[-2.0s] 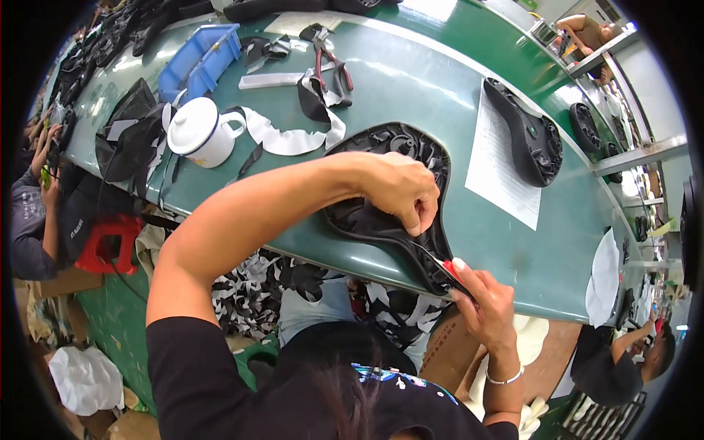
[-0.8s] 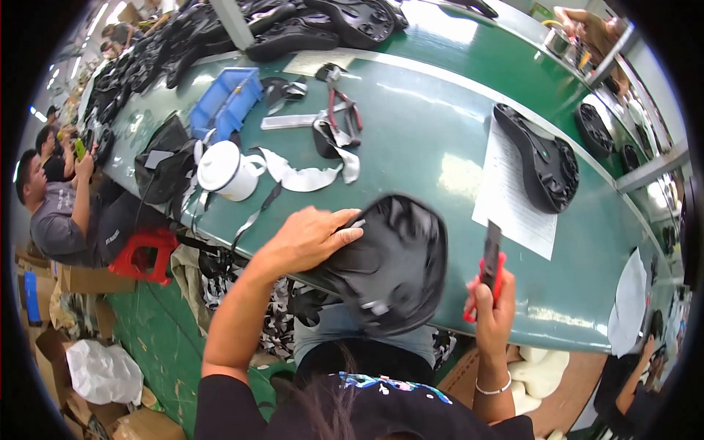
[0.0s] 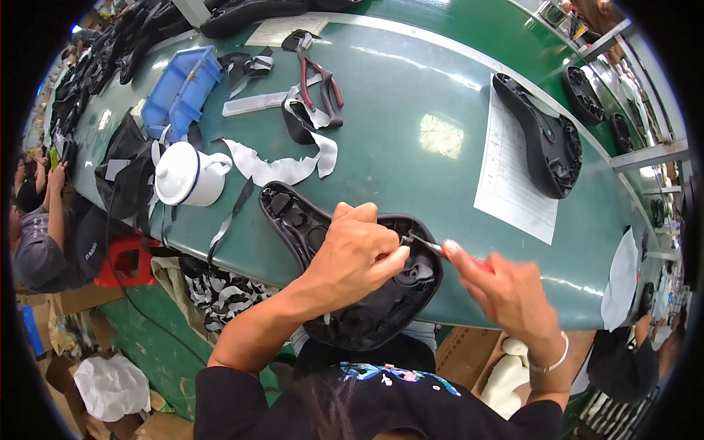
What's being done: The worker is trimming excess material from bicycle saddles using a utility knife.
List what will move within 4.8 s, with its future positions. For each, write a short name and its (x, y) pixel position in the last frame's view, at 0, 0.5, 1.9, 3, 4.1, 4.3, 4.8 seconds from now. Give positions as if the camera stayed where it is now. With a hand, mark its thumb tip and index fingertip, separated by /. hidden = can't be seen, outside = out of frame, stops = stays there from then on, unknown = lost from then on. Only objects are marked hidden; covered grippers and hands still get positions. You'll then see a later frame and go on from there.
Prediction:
red utility knife: (468, 262) (445, 273) (454, 291) (477, 292) (478, 321) (463, 322) (459, 323)
black bicycle saddle: (361, 275) (342, 284) (349, 308) (382, 297) (396, 334) (398, 336) (465, 360)
black and white trim strip: hidden (382, 233) (387, 242) (332, 211) (382, 248) (378, 245) (394, 226)
left hand: (398, 250)/(368, 262) (383, 249)/(355, 265) (379, 230)/(368, 229) (291, 206)/(299, 194) (435, 308)/(433, 292) (438, 299)/(427, 293) (400, 200)/(402, 210)
right hand: (469, 288)/(447, 253) (462, 306)/(444, 270) (458, 314)/(465, 273) (493, 323)/(490, 283) (475, 340)/(485, 299) (466, 347)/(474, 308) (451, 346)/(476, 310)

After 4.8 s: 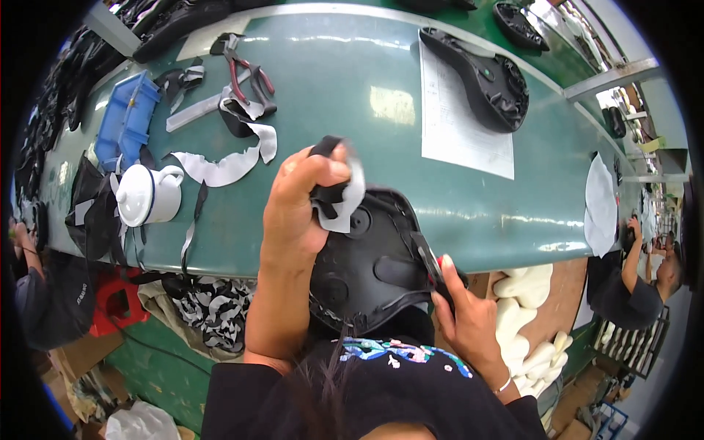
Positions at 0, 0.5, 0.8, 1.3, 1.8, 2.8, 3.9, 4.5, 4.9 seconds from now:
red utility knife: (433, 273) (427, 216) (428, 244) (510, 133) (240, 154) (278, 227) (268, 231) (243, 225) (286, 79)
black bicycle saddle: (368, 264) (371, 236) (361, 237) (361, 171) outside stops
red-handled pliers: (244, 74) (244, 74) (244, 74) (244, 74) (244, 74) (340, 198) (319, 217) (177, 104) (224, 121)
black and white trim strip: (233, 166) (233, 166) (233, 166) (233, 166) (233, 166) (284, 247) (279, 246) (223, 161) (206, 167)
black and white trim strip: (339, 189) (340, 195) (244, 188) (264, 240) (264, 240) hidden hidden hidden hidden
left hand: (334, 161)/(339, 170) (336, 191)/(324, 201) (227, 207)/(238, 198) (305, 123)/(309, 143) (249, 137)/(270, 134) (277, 233)/(291, 219) (264, 238)/(281, 235) (232, 222)/(254, 217) (253, 81)/(265, 61)
right hand: (433, 298)/(446, 256) (434, 244)/(432, 202) (436, 261)/(444, 219) (491, 136)/(500, 122) (276, 84)/(285, 84) (344, 223)/(345, 206) (329, 252)/(332, 243) (193, 119)/(188, 106) (272, 107)/(268, 85)

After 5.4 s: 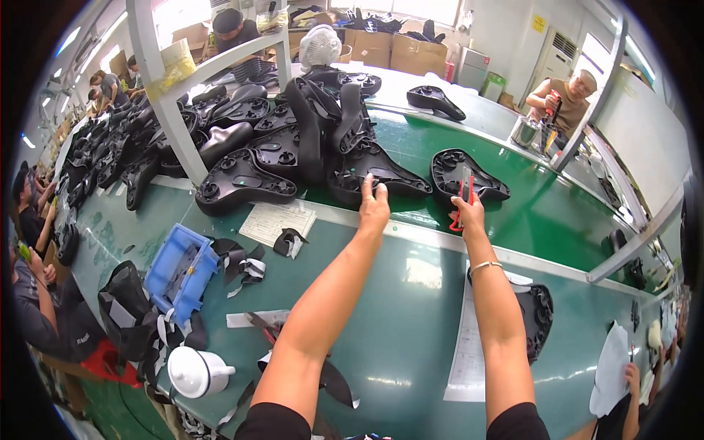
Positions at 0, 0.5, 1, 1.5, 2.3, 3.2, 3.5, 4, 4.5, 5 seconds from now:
red utility knife: (465, 200) (534, 307) (445, 437) outside outside (441, 421) (428, 438) (434, 435) outside outside
black bicycle saddle: (374, 174) (382, 267) (367, 420) (360, 435) (361, 437) outside outside outside outside outside
black bicycle saddle: (462, 179) (498, 296) (476, 278) stops
black and white trim strip: hidden hidden hidden hidden hidden hidden hidden (392, 438) (392, 438) (375, 426)
left hand: (386, 188)/(377, 182) (349, 291)/(344, 295) outside (386, 435)/(390, 426) (407, 427)/(409, 421) (338, 413)/(332, 402) (311, 407)/(310, 399) (330, 401)/(331, 388) (298, 433)/(296, 410) outside
right hand: (456, 199)/(464, 193) (519, 324)/(526, 308) outside/(441, 430) outside outside/(432, 438) (442, 434)/(447, 415) outside/(430, 426) outside/(414, 435) outside/(419, 438) outside

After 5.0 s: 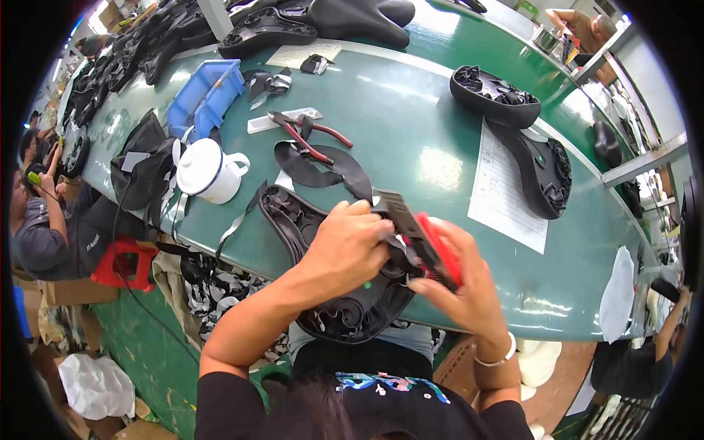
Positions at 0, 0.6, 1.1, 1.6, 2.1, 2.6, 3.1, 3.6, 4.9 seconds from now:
red utility knife: (431, 247) (432, 279) (426, 250) (423, 259) (440, 244) (448, 288) (447, 338) (482, 269) (467, 250)
black bicycle saddle: (347, 275) (352, 272) (352, 249) (350, 237) (366, 291) (365, 301) (376, 300) (369, 265) (407, 42)
black bicycle saddle: (495, 96) (495, 96) (495, 96) (495, 96) (495, 96) (495, 96) (495, 96) (495, 96) (370, 229)
black and white trim strip: (394, 239) (327, 206) (317, 139) (375, 201) (309, 219) (361, 235) (312, 225) (340, 206) (432, 313)
left hand: (387, 252)/(378, 246) (371, 223)/(374, 243) (389, 173)/(362, 186) (370, 210)/(344, 212) (281, 202)/(338, 222) (351, 246)/(345, 225) (206, 116)/(234, 153) (346, 204)/(339, 203) (388, 178)/(380, 175)
right hand: (421, 276)/(440, 220) (434, 308)/(437, 270) (432, 283)/(436, 243) (433, 283)/(430, 246) (457, 257)/(435, 228) (466, 312)/(454, 276) (441, 356)/(454, 323) (460, 283)/(493, 251) (470, 270)/(455, 235)

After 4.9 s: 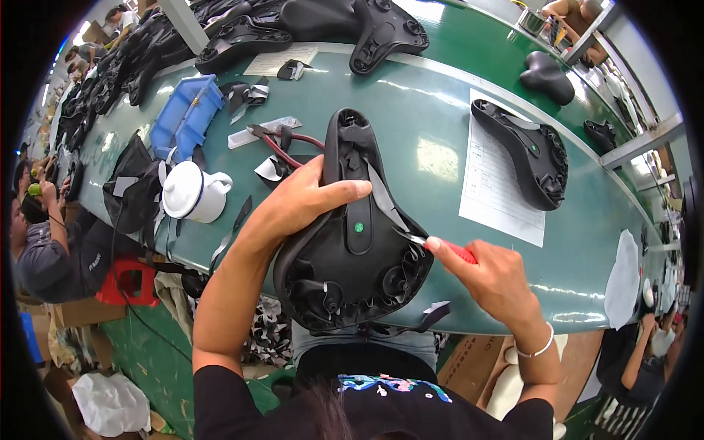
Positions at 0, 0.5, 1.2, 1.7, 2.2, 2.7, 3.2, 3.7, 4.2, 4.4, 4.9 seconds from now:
red utility knife: (456, 252) (438, 315) (458, 266) (434, 282) (450, 240) (452, 303) (462, 336) (509, 286) (538, 61) (516, 52) (499, 54)
black bicycle saddle: (354, 236) (333, 264) (345, 275) (346, 276) (361, 256) (353, 315) (388, 312) (380, 258) outside stops
black and white trim strip: (385, 200) (385, 200) (384, 240) (352, 208) (334, 200) (233, 247) (379, 199) (452, 183) (402, 134) stops
left hand: (363, 186)/(358, 181) (309, 219)/(309, 206) (388, 249)/(379, 248) (379, 210)/(366, 221) (317, 170)/(343, 183) (195, 207)/(224, 240) (336, 133)/(360, 155) (354, 183)/(353, 182) (412, 149)/(389, 162) (402, 147)/(383, 163) (404, 143)/(386, 160)
right hand: (463, 271)/(442, 238) (436, 324)/(454, 287) (452, 282)/(460, 243) (441, 302)/(444, 268) (469, 264)/(451, 230) (472, 327)/(461, 294) (460, 359)/(472, 328) (503, 294)/(506, 279) (523, 61)/(527, 60) (501, 43)/(506, 41) (473, 43)/(479, 48)

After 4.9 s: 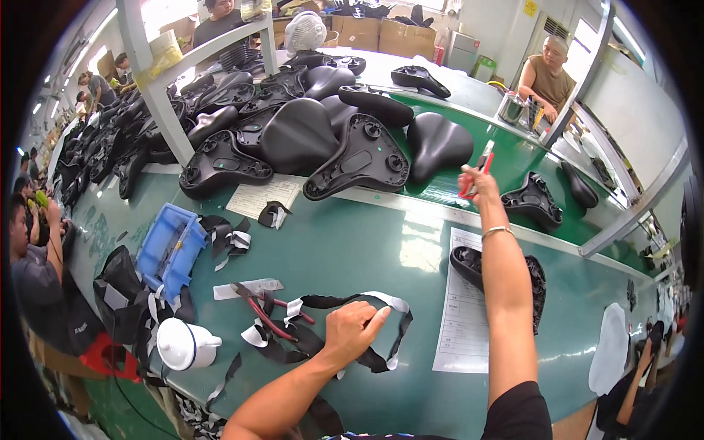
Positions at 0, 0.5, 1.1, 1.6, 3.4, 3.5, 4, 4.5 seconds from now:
red utility knife: (479, 174) (483, 173) (481, 385) (431, 402) outside (424, 434) (427, 426) (409, 432)
black bicycle saddle: (438, 145) (438, 151) (358, 346) (336, 404) outside outside (346, 429) (339, 417)
black and white trim strip: (383, 302) (383, 309) (362, 343) (340, 377) stops
black and white trim strip: hidden hidden hidden (393, 399) (361, 409) (367, 417) (381, 389) (376, 364)
left hand: (381, 310)/(364, 323) (378, 307)/(366, 315) (327, 334)/(331, 308) (332, 367)/(334, 353) (369, 410)/(363, 422) (380, 423)/(380, 428) (380, 395)/(377, 389) (369, 357)/(363, 353)
right hand: (453, 165)/(459, 168) (460, 162)/(464, 164) (462, 393)/(472, 373) (436, 408)/(416, 399) outside/(423, 434) outside/(427, 427) (430, 438)/(432, 416) outside/(419, 420)

